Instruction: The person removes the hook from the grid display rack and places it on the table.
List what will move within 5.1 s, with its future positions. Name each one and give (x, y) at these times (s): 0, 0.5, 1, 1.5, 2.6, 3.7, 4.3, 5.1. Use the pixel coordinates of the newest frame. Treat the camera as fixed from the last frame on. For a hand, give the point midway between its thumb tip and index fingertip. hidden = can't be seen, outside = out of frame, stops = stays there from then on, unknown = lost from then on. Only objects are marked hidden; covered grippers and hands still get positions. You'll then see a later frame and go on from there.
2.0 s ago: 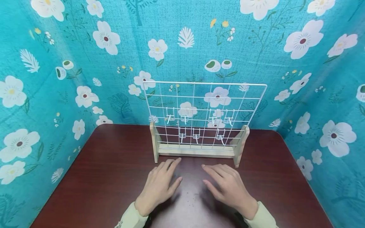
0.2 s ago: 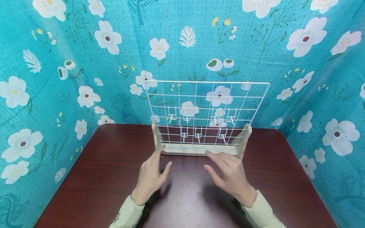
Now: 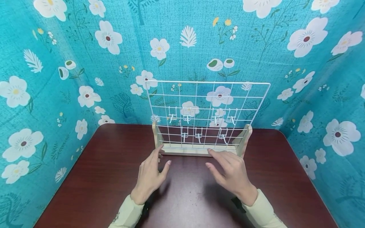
left hand: (170, 153) (165, 151) (162, 146) (159, 141) (157, 134) (156, 128) (156, 125) (157, 125)
right hand: (210, 157) (212, 154) (218, 148) (225, 143) (236, 135) (240, 128) (238, 126) (236, 126)

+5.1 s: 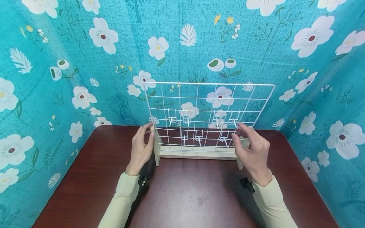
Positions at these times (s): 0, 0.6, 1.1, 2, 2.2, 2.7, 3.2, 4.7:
white metal hook: (234, 120) (234, 120) (234, 120) (235, 120) (236, 119) (238, 119) (238, 125) (232, 141)
right hand: (239, 129) (236, 129) (239, 126) (240, 125) (241, 124) (244, 126) (245, 133) (238, 150)

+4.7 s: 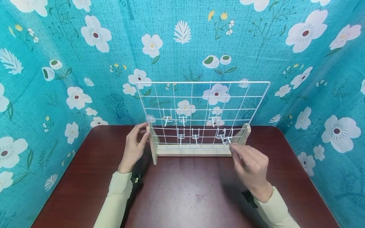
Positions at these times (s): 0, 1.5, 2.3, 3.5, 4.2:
white metal hook: (228, 138) (225, 149) (226, 152) (227, 155) (228, 159)
right hand: (234, 147) (231, 159) (232, 161) (233, 163) (232, 164)

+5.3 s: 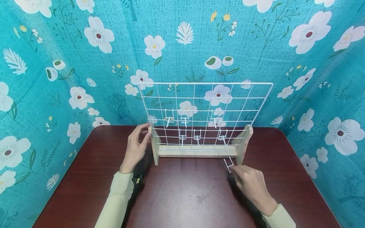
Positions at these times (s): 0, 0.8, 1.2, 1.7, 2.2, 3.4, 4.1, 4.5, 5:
white metal hook: (230, 165) (228, 168) (227, 168) (227, 165) (226, 165) (228, 166) (227, 174) stops
right hand: (235, 170) (236, 172) (234, 173) (230, 173) (229, 175) (231, 177) (227, 173) (223, 168) (221, 163)

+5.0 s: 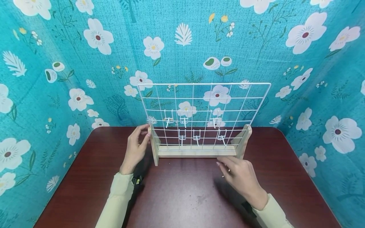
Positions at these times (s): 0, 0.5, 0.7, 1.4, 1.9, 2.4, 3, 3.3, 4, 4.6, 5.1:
right hand: (221, 163) (221, 153) (222, 149) (222, 142) (221, 138) (221, 134) (220, 132) (219, 130) (218, 129) (217, 126) (216, 125)

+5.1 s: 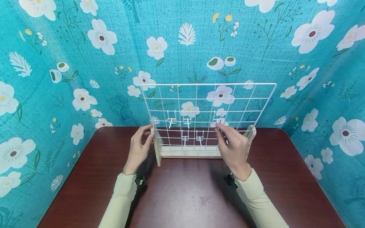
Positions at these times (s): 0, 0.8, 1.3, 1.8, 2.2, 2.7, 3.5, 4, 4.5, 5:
white metal hook: (218, 120) (218, 119) (220, 116) (221, 116) (221, 119) (220, 125) (219, 131) (219, 136) (218, 139) (219, 142)
right hand: (220, 126) (221, 125) (222, 123) (223, 123) (223, 128) (223, 133) (223, 139) (222, 143) (222, 147) (222, 149)

